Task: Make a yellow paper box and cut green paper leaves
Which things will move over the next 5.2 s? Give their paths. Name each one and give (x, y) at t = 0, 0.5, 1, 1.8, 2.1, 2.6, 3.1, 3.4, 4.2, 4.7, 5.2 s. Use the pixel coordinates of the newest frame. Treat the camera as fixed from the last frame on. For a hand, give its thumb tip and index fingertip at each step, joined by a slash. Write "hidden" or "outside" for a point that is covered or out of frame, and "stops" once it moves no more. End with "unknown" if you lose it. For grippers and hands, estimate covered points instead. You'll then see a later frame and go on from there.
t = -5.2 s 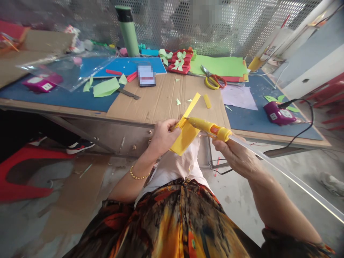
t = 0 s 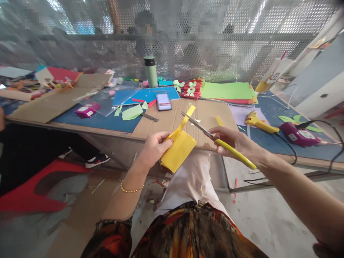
yellow paper box with strip: (178, 150) (179, 149) (178, 148) (186, 171) (190, 169) (190, 169) (190, 170) (189, 169) (189, 167) (189, 165) (189, 162)
scissors with red and yellow handles: (218, 141) (217, 140) (214, 123) stops
left hand: (177, 142)/(176, 144) (178, 141)/(176, 144) (176, 140)/(177, 141) (190, 162)/(190, 165) (189, 161)/(193, 163) (191, 162)/(197, 162) (191, 162)/(198, 164) (188, 159)/(195, 161) (189, 157)/(194, 146) (189, 157)/(193, 144) (188, 155)/(192, 142)
right hand: (208, 154)/(206, 139) (207, 150)/(207, 138) (213, 126)/(214, 124) (208, 156)/(209, 157) (194, 154)/(204, 152) (192, 153)/(204, 151) (192, 157)/(197, 149) (194, 156)/(196, 149) (195, 155)/(202, 154) (198, 151)/(204, 151) (198, 145)/(202, 150)

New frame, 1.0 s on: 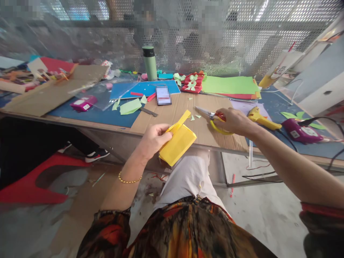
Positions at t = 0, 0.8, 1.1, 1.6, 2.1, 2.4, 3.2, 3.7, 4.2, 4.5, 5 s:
yellow paper box with strip: (177, 144) (186, 167) (189, 165) (190, 165) (189, 166) (189, 165) (188, 163) (189, 160) stops
left hand: (176, 136)/(177, 137) (189, 158)/(189, 161) (189, 156)/(193, 159) (191, 158)/(197, 158) (190, 158)/(198, 160) (188, 155)/(195, 157) (189, 153)/(193, 141) (189, 153)/(193, 139) (188, 151)/(192, 138) (191, 151)/(194, 138) (191, 151)/(197, 137)
right hand: (214, 122)/(215, 119) (209, 152)/(210, 153) (194, 151)/(204, 149) (192, 149)/(204, 147) (192, 153)/(197, 144) (194, 151)/(196, 145) (194, 151)/(202, 150) (198, 147)/(204, 147) (198, 141)/(203, 146) stops

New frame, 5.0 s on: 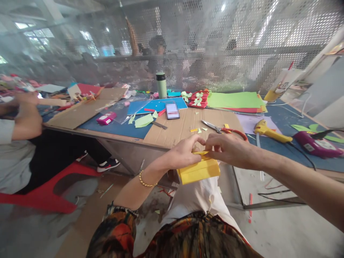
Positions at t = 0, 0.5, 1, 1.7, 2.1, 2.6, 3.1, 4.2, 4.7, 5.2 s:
yellow paper box with strip: (198, 169) (199, 168) (198, 166) (197, 159) (197, 160) (200, 161) (201, 160) (200, 155) (203, 149) (201, 150)
yellow hot glue gun: (271, 133) (271, 133) (271, 133) (271, 133) (271, 133) (271, 133) (271, 133) (268, 130) (272, 128) (257, 139)
left hand: (199, 161)/(204, 148) (199, 161)/(206, 146) (198, 158)/(207, 144) (198, 154)/(203, 139) (196, 155)/(200, 143) (196, 157)/(204, 149) (199, 155)/(203, 149) (202, 150)/(201, 144) (203, 144)/(201, 139) (203, 144)/(202, 140)
right hand: (205, 152)/(209, 157) (205, 152)/(209, 157) (210, 149)/(209, 155) (214, 136)/(213, 140) (221, 137)/(221, 140) (213, 144)/(209, 147) (215, 146)/(207, 141) (275, 134)/(273, 135) (267, 132)/(272, 132) unknown

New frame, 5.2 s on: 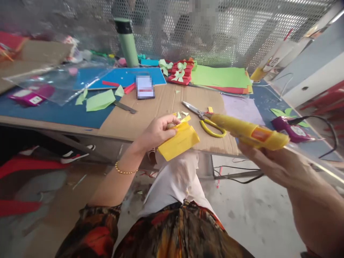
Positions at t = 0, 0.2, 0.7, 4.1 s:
yellow hot glue gun: (239, 128) (230, 140) (219, 137) (251, 115)

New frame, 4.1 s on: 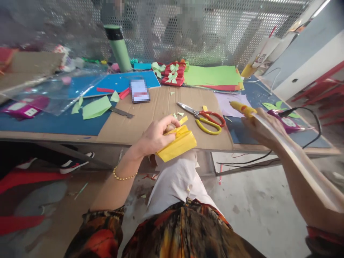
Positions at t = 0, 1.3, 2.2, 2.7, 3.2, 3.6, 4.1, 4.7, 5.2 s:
yellow paper box with strip: (177, 144) (189, 190) (192, 179) (186, 177) (189, 176) (199, 176) (198, 177) (197, 174) (197, 176)
yellow hot glue gun: (245, 110) (261, 123) stops
left hand: (174, 138)/(178, 131) (200, 181)/(192, 159) (190, 170)/(195, 150) (188, 169)/(194, 149) (193, 166)/(199, 148) (204, 161)/(211, 146) (202, 162)/(213, 149) (202, 165)/(215, 150) (204, 169)/(221, 145)
right hand: (242, 119)/(246, 121) (222, 172)/(215, 165) (199, 155)/(207, 155) (196, 156)/(202, 155) (198, 157)/(206, 156) (215, 163)/(217, 153) (212, 164)/(220, 158) (215, 161)/(222, 161) (218, 165)/(224, 167)

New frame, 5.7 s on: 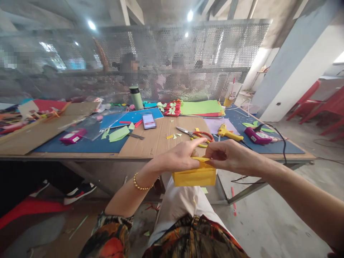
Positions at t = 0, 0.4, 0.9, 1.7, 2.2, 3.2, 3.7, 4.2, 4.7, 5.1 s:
yellow paper box with strip: (195, 174) (197, 172) (197, 173) (187, 165) (188, 167) (193, 168) (188, 167) (189, 166) (187, 164) (196, 155)
left hand: (197, 165)/(209, 143) (202, 164)/(212, 141) (200, 163)/(208, 135) (187, 160)/(192, 126) (187, 160)/(197, 128) (195, 159)/(206, 128) (189, 157)/(201, 127) (192, 159)/(205, 130) (204, 156)/(202, 136) (190, 152)/(185, 134)
right hand: (204, 162)/(213, 163) (206, 160)/(212, 162) (207, 160)/(211, 160) (199, 154)/(196, 152) (199, 156)/(196, 150) (203, 155)/(203, 156) (203, 153)/(201, 154) (204, 154)/(204, 152) unknown

